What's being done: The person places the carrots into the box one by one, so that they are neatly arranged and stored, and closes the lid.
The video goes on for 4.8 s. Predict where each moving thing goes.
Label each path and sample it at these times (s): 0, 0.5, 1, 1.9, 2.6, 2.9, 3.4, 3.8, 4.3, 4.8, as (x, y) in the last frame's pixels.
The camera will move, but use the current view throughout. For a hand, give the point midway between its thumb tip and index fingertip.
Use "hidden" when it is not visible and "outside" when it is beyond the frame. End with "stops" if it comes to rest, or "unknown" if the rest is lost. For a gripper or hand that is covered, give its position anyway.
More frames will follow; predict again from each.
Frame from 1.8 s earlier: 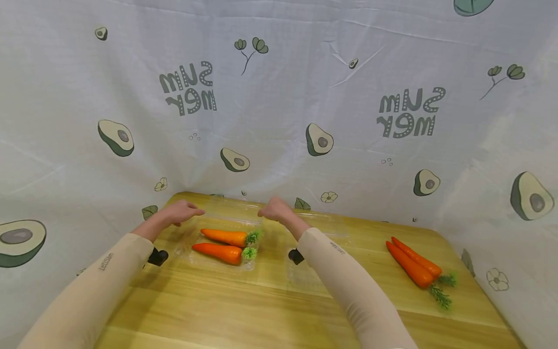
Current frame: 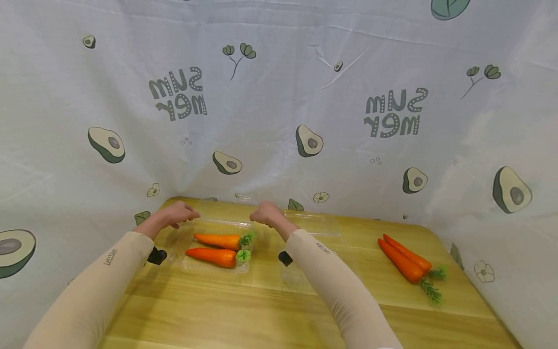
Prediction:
left hand: (206, 217) (205, 215) (205, 210) (200, 202) (196, 201) (194, 202) (192, 204) (188, 212) (186, 217) (184, 223)
right hand: (265, 221) (266, 218) (266, 217) (267, 214) (265, 212) (263, 210) (262, 214) (262, 221) (260, 227) (261, 246)

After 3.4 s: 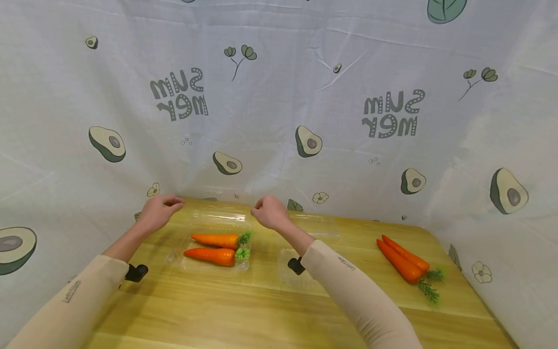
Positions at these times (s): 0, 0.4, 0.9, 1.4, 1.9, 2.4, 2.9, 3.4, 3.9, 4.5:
clear plastic clamshell box: (216, 233) (214, 235) (213, 238) (212, 240) stops
left hand: (191, 204) (188, 211) (186, 217) (184, 222) (184, 225) (185, 228) (183, 234) (182, 235) (184, 244) (180, 259)
right hand: (262, 213) (261, 220) (259, 227) (260, 245) (259, 257) (261, 256) (262, 258) (260, 258) stops

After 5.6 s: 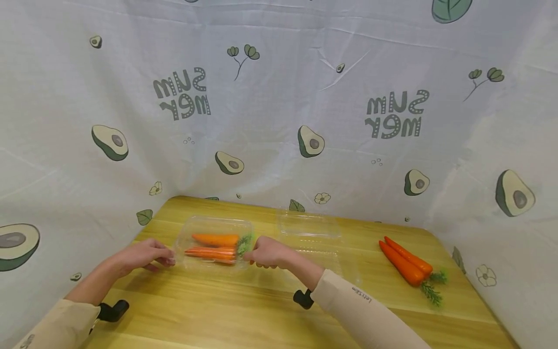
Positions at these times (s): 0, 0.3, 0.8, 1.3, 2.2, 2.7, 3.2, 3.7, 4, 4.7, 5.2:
left hand: (181, 261) (181, 261) (180, 265) (181, 264) (182, 262) (182, 259) (182, 259) (182, 257) (182, 257) (179, 242) (206, 231)
right hand: (256, 266) (258, 267) (257, 269) (257, 269) (257, 267) (257, 266) (258, 264) (254, 268) (255, 268) (263, 265) (276, 254)

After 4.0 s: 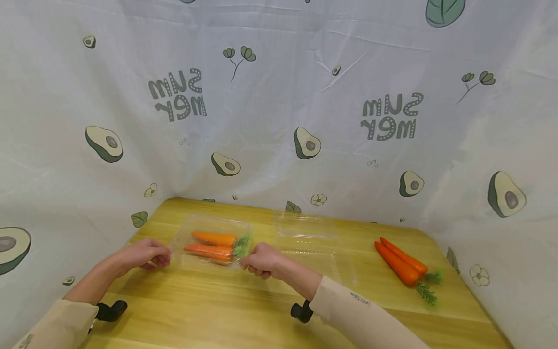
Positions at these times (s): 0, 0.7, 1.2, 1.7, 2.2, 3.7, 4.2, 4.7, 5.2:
left hand: (178, 260) (175, 244) (203, 233) (239, 242) (275, 257) (294, 261) stops
right hand: (252, 270) (259, 267) (273, 256) (289, 246) (308, 243) (359, 253) (372, 253) (387, 254) (399, 256)

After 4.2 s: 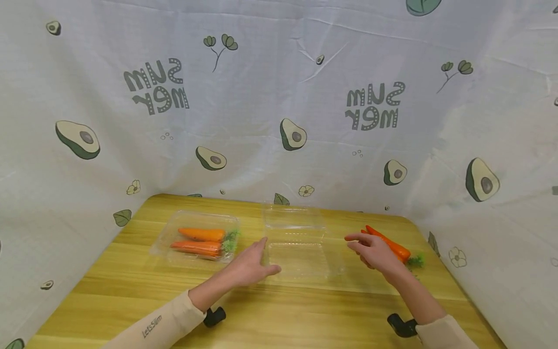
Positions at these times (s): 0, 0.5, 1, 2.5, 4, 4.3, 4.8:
right hand: (358, 242) (372, 242) (384, 244) (407, 255) (407, 259) stops

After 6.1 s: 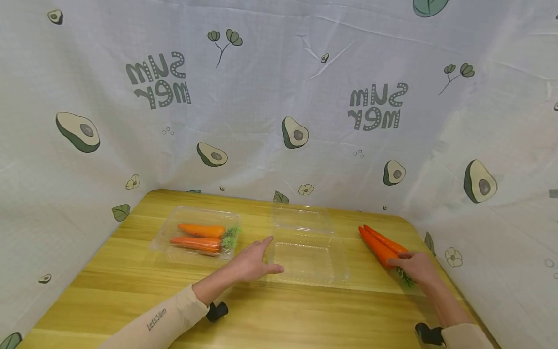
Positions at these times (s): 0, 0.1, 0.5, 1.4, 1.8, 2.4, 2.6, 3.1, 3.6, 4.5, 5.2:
orange carrot with green leaves: (380, 250) (379, 249) (379, 245) (370, 238) (367, 237) (356, 237) (351, 237) (340, 237) (328, 239) (314, 244) (309, 247)
right hand: (404, 259) (404, 258) (403, 253) (395, 246) (392, 245) (381, 244) (377, 244) (364, 243) (352, 243) (336, 245) (331, 248)

